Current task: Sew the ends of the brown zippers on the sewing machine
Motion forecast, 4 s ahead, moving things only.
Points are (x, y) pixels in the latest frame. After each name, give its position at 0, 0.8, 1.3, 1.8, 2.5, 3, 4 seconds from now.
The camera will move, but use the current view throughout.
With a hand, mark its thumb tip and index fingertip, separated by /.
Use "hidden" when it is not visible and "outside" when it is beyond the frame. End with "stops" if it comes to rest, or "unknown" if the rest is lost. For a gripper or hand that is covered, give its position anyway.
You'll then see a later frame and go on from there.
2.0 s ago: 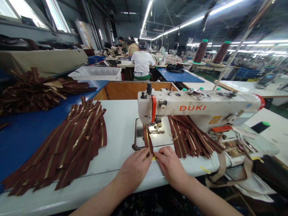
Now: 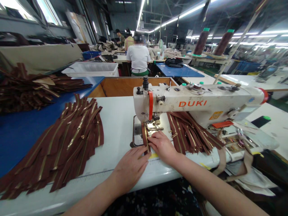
brown zipper with gold teeth: (145, 138) (145, 138) (145, 138) (145, 131) (144, 129) (144, 129) hidden
left hand: (145, 161)/(152, 155) (146, 161)/(152, 155) (146, 161)/(152, 155) (146, 148)/(150, 143) (145, 145)/(148, 138) (144, 142)/(146, 136) (143, 133)/(146, 129)
right hand: (149, 143)/(148, 144) (149, 144)/(148, 142) (149, 143)/(149, 142) (148, 134)/(149, 137) (149, 139)/(150, 140) (149, 139)/(149, 139) (149, 134)/(150, 138)

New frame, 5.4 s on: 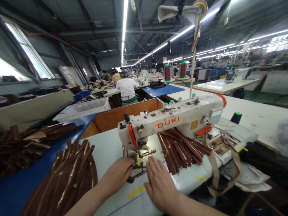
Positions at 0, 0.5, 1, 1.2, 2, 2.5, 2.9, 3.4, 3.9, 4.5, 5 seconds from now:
brown zipper with gold teeth: (133, 157) (128, 203) (110, 207) (112, 195) (97, 208) (96, 209) (95, 210) (96, 211) (139, 170) (138, 212) (139, 207)
right hand: (144, 184)/(146, 162) (133, 204)/(129, 186) (134, 174)/(138, 176) (136, 170)/(135, 172) (148, 162)/(141, 162) (146, 167)/(144, 171) (146, 165)/(145, 169) (146, 165)/(146, 168) (145, 164)/(145, 167) (144, 163)/(144, 165) (144, 162)/(144, 165)

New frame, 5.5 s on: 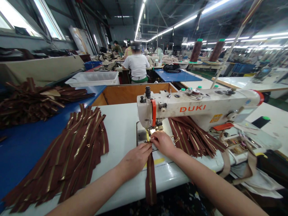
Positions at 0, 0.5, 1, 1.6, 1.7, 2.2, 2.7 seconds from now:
left hand: (148, 155)/(153, 150) (151, 151)/(152, 149) (148, 151)/(152, 147) (147, 145)/(152, 141) stops
right hand: (152, 139)/(151, 141) (154, 151)/(152, 152) (155, 154)/(155, 154) (153, 148)/(153, 148) stops

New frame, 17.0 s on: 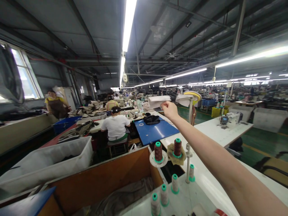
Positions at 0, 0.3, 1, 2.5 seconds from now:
thin sewing thread: (162, 106) (163, 103) (156, 101) (149, 133)
right hand: (162, 106)/(160, 108) (161, 101)/(161, 103) (159, 101)/(158, 103) (159, 122)/(159, 122)

